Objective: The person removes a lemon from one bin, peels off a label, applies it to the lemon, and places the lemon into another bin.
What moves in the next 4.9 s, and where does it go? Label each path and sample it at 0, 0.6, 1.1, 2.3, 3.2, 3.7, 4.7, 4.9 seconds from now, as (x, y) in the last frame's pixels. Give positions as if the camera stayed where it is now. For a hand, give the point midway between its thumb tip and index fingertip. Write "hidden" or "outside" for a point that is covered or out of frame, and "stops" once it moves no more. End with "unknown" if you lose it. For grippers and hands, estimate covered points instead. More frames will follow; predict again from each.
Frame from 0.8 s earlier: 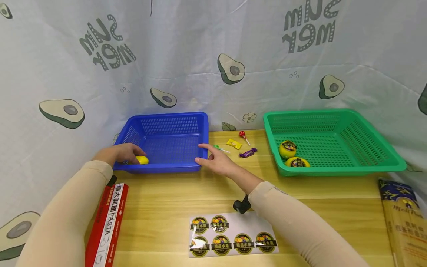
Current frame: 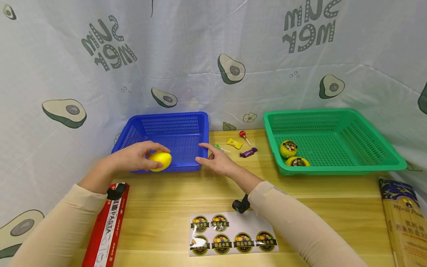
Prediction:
yellow lemon: (159, 160) (197, 200) (234, 185) (231, 188) stops
round black and gold label: (220, 223) (220, 223) (220, 223) (220, 223) (234, 218) (235, 213) (233, 197) (233, 197)
white sticker sheet: (233, 234) (233, 234) (233, 234) (242, 231) (245, 229) stops
left hand: (172, 161) (210, 195) (245, 178) (226, 210) (232, 221) (233, 223) (233, 203) (232, 202)
right hand: (205, 152) (239, 170) (260, 218) (270, 226) (241, 218) (247, 213) (247, 201) (247, 202)

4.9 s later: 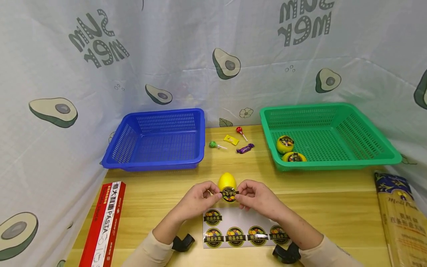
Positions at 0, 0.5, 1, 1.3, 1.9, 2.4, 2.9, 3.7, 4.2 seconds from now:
yellow lemon: (227, 184) (227, 184) (227, 184) (227, 184) (227, 184) (227, 184) (227, 184) (236, 179) (229, 180)
round black and gold label: (229, 194) (227, 183) (226, 176) (226, 179) (227, 179) stops
left hand: (229, 199) (228, 181) (228, 175) (228, 177) (229, 179) (229, 179) (229, 179) (239, 179) (241, 177)
right hand: (244, 198) (242, 186) (241, 178) (242, 181) (242, 181) (242, 182) (242, 183) (239, 178) (242, 176)

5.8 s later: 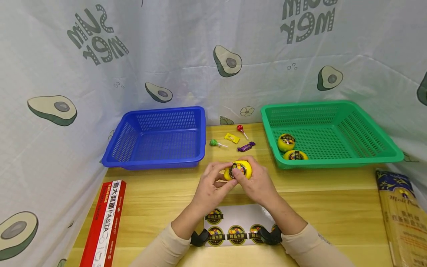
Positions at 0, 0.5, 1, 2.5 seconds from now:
yellow lemon: (239, 171) (233, 175) (233, 175) (283, 122)
round black and gold label: (238, 171) (233, 175) (232, 176) (285, 122)
left hand: (244, 174) (242, 179) (240, 179) (293, 121)
right hand: (242, 167) (247, 162) (309, 162) (348, 160)

